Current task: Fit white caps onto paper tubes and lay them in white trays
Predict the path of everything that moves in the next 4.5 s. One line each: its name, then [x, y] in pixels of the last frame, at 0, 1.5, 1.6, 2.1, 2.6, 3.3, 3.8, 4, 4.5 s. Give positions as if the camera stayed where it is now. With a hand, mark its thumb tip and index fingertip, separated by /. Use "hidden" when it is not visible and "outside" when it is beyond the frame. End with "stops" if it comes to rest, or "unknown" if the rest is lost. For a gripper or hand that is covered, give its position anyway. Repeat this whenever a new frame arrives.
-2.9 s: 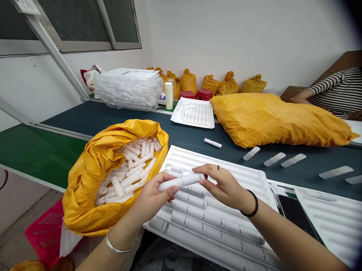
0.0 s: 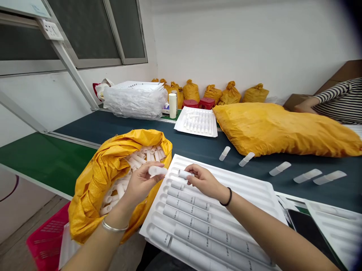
white plastic tube: [158, 171] hidden [217, 154] stops
white printed cap: [185, 175] hidden [206, 158] stops
white plastic tube: hidden hidden hidden [132, 179] [147, 193] [151, 199] [205, 160] [215, 153] [215, 153]
white printed cap: [177, 185] [177, 185] [177, 185] [176, 180] [173, 187] [167, 196] [191, 167] [198, 159] [198, 159]
white printed cap: [174, 192] [174, 192] [174, 192] [174, 192] [174, 192] [174, 192] [174, 192] [174, 192] [173, 184]
left hand: [163, 173]/[161, 166] [117, 198]/[125, 197] [122, 196]/[128, 195] [145, 186]/[141, 178] [165, 198]/[167, 189] [169, 205]/[168, 177] [128, 187]/[131, 185] [144, 183]/[147, 178] [153, 184]/[145, 169]

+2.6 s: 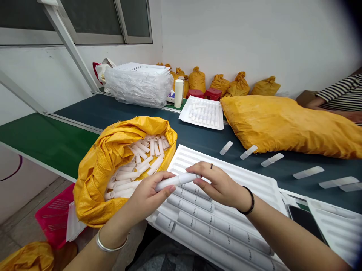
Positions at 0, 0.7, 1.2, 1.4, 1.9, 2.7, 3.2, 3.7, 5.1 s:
white plastic tube: hidden [167, 188] [235, 155] [244, 151] stops
white printed cap: [187, 178] [184, 187] [208, 158] [216, 149] stops
white plastic tube: hidden hidden hidden [155, 167] [160, 170] [163, 182] [205, 137] [224, 143] [224, 143]
white printed cap: [178, 182] [178, 182] [178, 182] [178, 182] [181, 174] [182, 179] [202, 141] [227, 157] [227, 157]
white plastic tube: hidden hidden hidden hidden hidden hidden hidden [157, 169] [169, 184]
white printed cap: [191, 188] [191, 188] [191, 188] [191, 188] [191, 188] [191, 188] [191, 188] [190, 187] [186, 180]
left hand: [172, 187]/[174, 178] [176, 194]/[175, 166] [131, 173]/[134, 171] [149, 171]/[152, 166] [160, 173]/[151, 156] [174, 190]/[173, 174] [144, 169]/[145, 169] [159, 168]/[160, 163] [170, 190]/[171, 181]
right hand: [197, 180]/[186, 171] [188, 189]/[184, 184] unknown

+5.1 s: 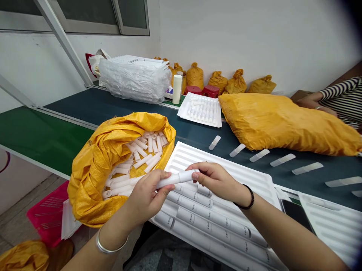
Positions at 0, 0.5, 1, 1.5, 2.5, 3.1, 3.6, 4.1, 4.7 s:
white plastic tube: [168, 181] [170, 178] [222, 144] stops
white printed cap: [188, 176] [181, 175] [205, 142] stops
white plastic tube: hidden hidden hidden [181, 171] [174, 180] [167, 182] [186, 141] [225, 143] [225, 143]
white printed cap: [204, 192] [204, 192] [204, 192] [201, 173] [193, 177] [187, 178] [192, 145] [221, 149] [221, 149]
white printed cap: [175, 187] [175, 187] [175, 187] [175, 187] [175, 187] [175, 187] [175, 187] [175, 187] [182, 173]
left hand: [170, 186]/[171, 178] [168, 177]/[167, 161] [147, 161]/[146, 159] [176, 178]/[179, 168] [176, 187]/[181, 176] [176, 186]/[181, 176] [135, 182]/[139, 171] unknown
right hand: [192, 174]/[186, 175] [184, 174]/[183, 169] unknown

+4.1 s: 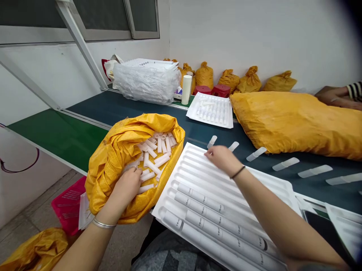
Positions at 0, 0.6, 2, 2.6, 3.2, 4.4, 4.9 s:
white plastic tube: hidden [155, 168] hidden [235, 189] [217, 195] [236, 145] [236, 145]
white printed cap: [184, 189] [192, 175] [222, 169] [251, 191] [227, 192] [227, 152] [227, 152]
white plastic tube: hidden hidden hidden hidden hidden [167, 157] [174, 170]
white printed cap: [197, 196] [197, 196] [197, 196] [197, 196] [197, 196] [197, 196] [202, 189]
right hand: [206, 156]/[209, 161] [198, 182]/[193, 174] [231, 171]/[224, 168] [262, 197]/[250, 182] [236, 193]/[223, 184] [219, 154]/[222, 158] [203, 194]/[201, 189]

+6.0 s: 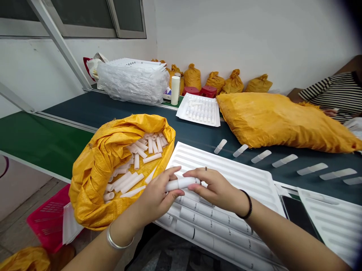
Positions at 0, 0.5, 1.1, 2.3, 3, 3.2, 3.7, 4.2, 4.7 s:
white plastic tube: [172, 185] [202, 164] [229, 145] stops
white printed cap: [188, 182] [203, 169] [223, 152] stops
white plastic tube: hidden hidden [205, 155] hidden [196, 135] [221, 143] stops
white printed cap: [207, 200] [207, 200] [209, 178] [191, 180] [193, 141] [216, 149] stops
white plastic tube: hidden hidden hidden hidden [139, 175] [149, 165] [156, 174] [153, 198] [170, 144]
white printed cap: [174, 197] [174, 197] [174, 197] [174, 197] [174, 197] [174, 197] [185, 175] [180, 183] [179, 144]
left hand: [181, 189]/[180, 166] [158, 156]/[156, 156] [182, 167]/[172, 154] [180, 192]/[186, 171] [139, 186]/[137, 190] [145, 172]/[143, 167] [157, 177]/[150, 169] [168, 192]/[165, 185] [142, 171]/[138, 160]

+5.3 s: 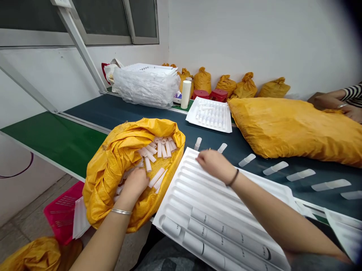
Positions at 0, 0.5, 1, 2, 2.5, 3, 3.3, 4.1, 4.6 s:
white plastic tube: hidden [162, 173] [190, 220] [176, 207] [195, 148] [200, 146] stops
white printed cap: [199, 215] [202, 200] [208, 187] [192, 194] [195, 153] [198, 152] stops
white plastic tube: hidden hidden hidden hidden hidden [146, 176] [156, 174] [164, 186] [169, 188]
white printed cap: [171, 227] [171, 227] [171, 227] [171, 227] [171, 227] [171, 227] [176, 218] [191, 185] [189, 182]
left hand: [147, 175]/[146, 177] [162, 172]/[163, 169] [175, 192]/[169, 183] [174, 200]/[180, 193] [138, 187]/[140, 178] [139, 180]/[141, 178] [154, 175]/[152, 171] [163, 194]/[167, 180] [168, 196]/[168, 187]
right hand: [198, 162]/[201, 166] [205, 203]/[201, 198] [209, 191]/[201, 178] [196, 185]/[189, 187] [191, 153]/[192, 151] [197, 154]/[199, 156] [166, 238]/[171, 231] [191, 190]/[184, 178] [195, 186]/[187, 175]

